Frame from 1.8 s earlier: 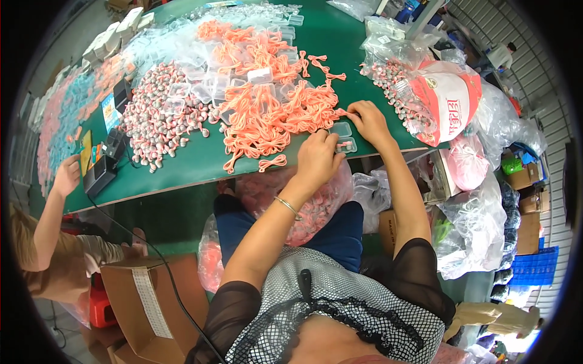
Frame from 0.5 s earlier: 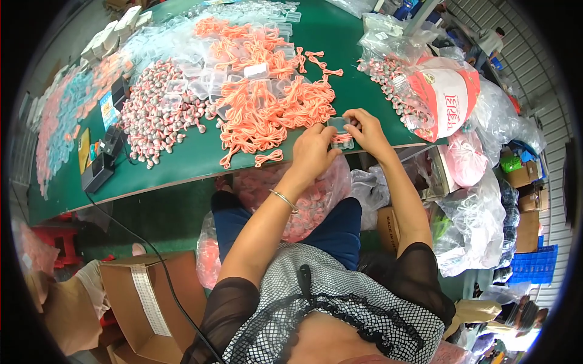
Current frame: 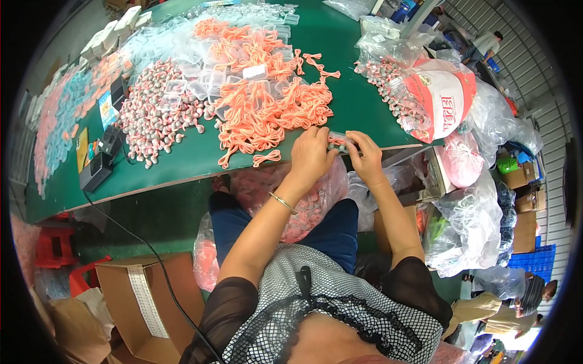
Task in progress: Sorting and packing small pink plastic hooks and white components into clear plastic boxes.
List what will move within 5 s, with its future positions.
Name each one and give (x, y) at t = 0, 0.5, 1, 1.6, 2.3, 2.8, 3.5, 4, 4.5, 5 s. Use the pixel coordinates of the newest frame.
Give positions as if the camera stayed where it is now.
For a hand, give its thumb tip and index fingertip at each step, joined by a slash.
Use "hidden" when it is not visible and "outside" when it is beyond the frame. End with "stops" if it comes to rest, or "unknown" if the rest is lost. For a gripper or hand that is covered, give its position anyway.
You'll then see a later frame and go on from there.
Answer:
small clear plastic box: (338, 141) (337, 140) (338, 142) (331, 161) hidden hidden hidden hidden hidden hidden
small clear plastic box: hidden hidden hidden hidden hidden (215, 80) (317, 127) (342, 138) stops
coiled orange cord: (337, 142) (337, 140) (338, 142) (331, 161) hidden hidden hidden hidden hidden hidden
left hand: (335, 149)/(327, 133) (333, 142)/(327, 143) (326, 160)/(326, 140) (327, 164)/(322, 158) (256, 146)/(254, 139) (225, 90)/(222, 84) (303, 146)/(319, 138) (192, 135)/(188, 125) (203, 134)/(202, 130) (200, 136)/(197, 132)
right hand: (347, 143)/(349, 135) (346, 146)/(349, 138) (343, 153)/(347, 142) (333, 164)/(337, 153) (306, 193)/(310, 187) (304, 190)/(302, 187) (327, 139)/(324, 131) (343, 154)/(346, 144) (357, 137)/(360, 130) (380, 91)/(382, 86)

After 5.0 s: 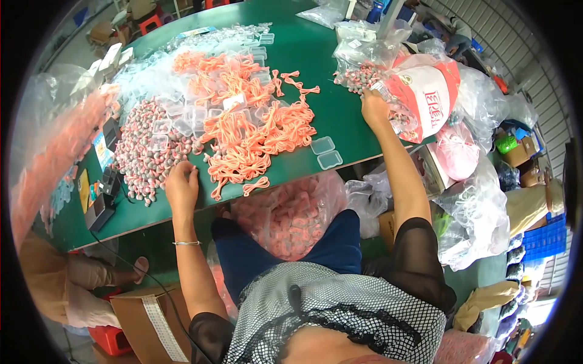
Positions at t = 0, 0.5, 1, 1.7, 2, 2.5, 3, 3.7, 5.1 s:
coiled orange cord: (256, 186) (256, 186) (256, 186) (256, 186) (257, 185) (324, 149) (327, 156) stops
small pink and grey plug: hidden (346, 130) (332, 158) (333, 158) (329, 159) (331, 161) (334, 160) hidden hidden
left hand: (193, 169)/(189, 166) (306, 167)/(303, 163) (327, 161)/(321, 158) (331, 165)/(322, 152) (326, 164)/(318, 151) (327, 171)/(322, 152) (327, 168)/(322, 144) (328, 169)/(322, 144) (323, 158)/(318, 159)
right hand: (363, 98)/(364, 93) (349, 126)/(348, 124) (335, 157)/(339, 155) (273, 183)/(268, 175) (270, 182)/(270, 174) (333, 152)/(334, 147) (339, 155)/(338, 151) (334, 140)/(331, 131) (337, 161)/(339, 155)

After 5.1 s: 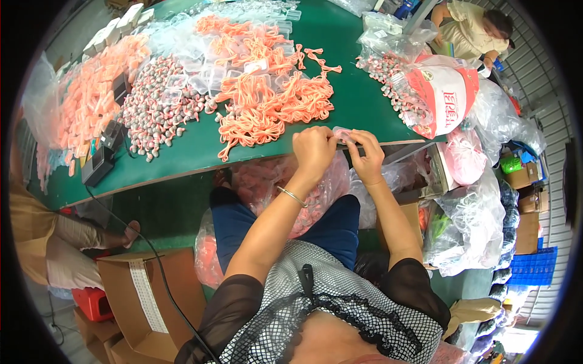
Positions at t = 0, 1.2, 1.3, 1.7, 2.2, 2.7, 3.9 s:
small clear plastic box: (342, 135) (333, 147) (333, 147) (331, 155) (329, 161) (321, 161) hidden
coiled orange cord: (342, 135) (333, 147) (333, 147) (331, 155) (329, 161) (321, 161) hidden
left hand: (337, 136)/(331, 137) (328, 154)/(325, 142) (328, 154)/(325, 142) (328, 162)/(323, 149) (328, 167)/(322, 158) (319, 165)/(314, 154) (284, 140)/(284, 135)
right hand: (349, 142)/(353, 135) (335, 156)/(333, 141) (334, 156)/(332, 140) (333, 162)/(329, 147) (330, 168)/(329, 156) (324, 167)/(323, 156) (293, 78)/(286, 73)

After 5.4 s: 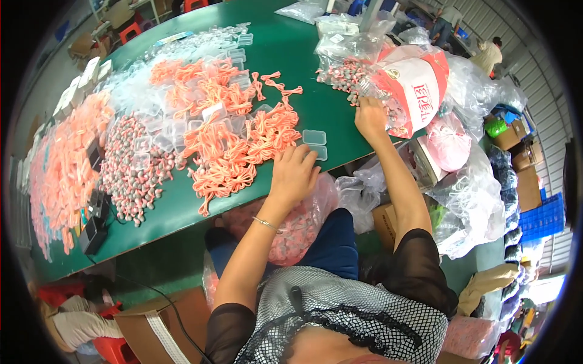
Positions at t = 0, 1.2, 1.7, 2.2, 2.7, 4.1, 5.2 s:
small pink and grey plug: hidden hidden hidden hidden hidden (334, 125) (319, 156)
left hand: (316, 169)/(316, 154) (318, 170)/(316, 159) (318, 168)/(316, 159) (314, 165)/(312, 159) (318, 167)/(316, 164) (185, 177)/(183, 176) (313, 159)/(310, 155)
right hand: (358, 107)/(360, 101) (354, 90)/(371, 79) (339, 97)/(348, 82) (310, 116)/(312, 101) (324, 110)/(322, 99) (335, 128)/(334, 122) (325, 157)/(322, 154)

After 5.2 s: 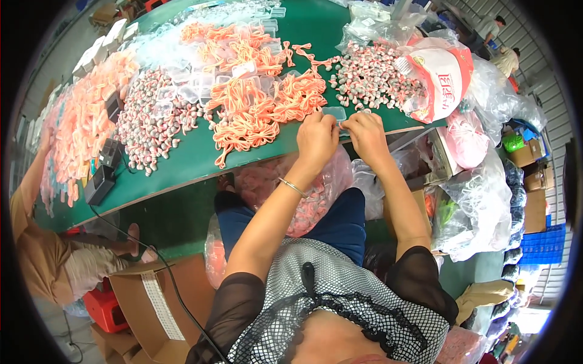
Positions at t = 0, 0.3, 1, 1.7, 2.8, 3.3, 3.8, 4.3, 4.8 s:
coiled orange cord: hidden hidden hidden hidden (340, 103) (336, 123) (332, 123) (335, 128) (337, 128)
left hand: (335, 129)/(332, 124) (335, 130)/(328, 127) (337, 140)/(330, 122) stops
right hand: (348, 128)/(345, 125) (347, 130)/(345, 128) (348, 131)/(347, 127) (342, 130)/(345, 125) (350, 102)/(351, 98) (348, 123)/(347, 118) (344, 125)/(344, 123) (345, 130)/(343, 126) (341, 117)/(338, 107)

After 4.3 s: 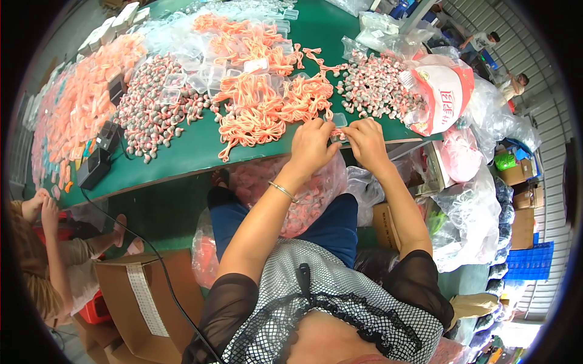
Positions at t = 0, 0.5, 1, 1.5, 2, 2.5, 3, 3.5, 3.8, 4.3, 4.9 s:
left hand: (336, 146)/(333, 127) (337, 146)/(333, 128) (335, 144)/(328, 121) (328, 136)/(324, 134) (326, 135)/(324, 136) (327, 137)/(324, 138) (326, 135)/(323, 134) (329, 142)/(329, 137) (332, 139)/(329, 136) (330, 138)/(325, 137) (328, 137)/(327, 125)
right hand: (348, 135)/(346, 132) (343, 123)/(342, 112) (348, 132)/(350, 126) (346, 142)/(348, 134) unknown

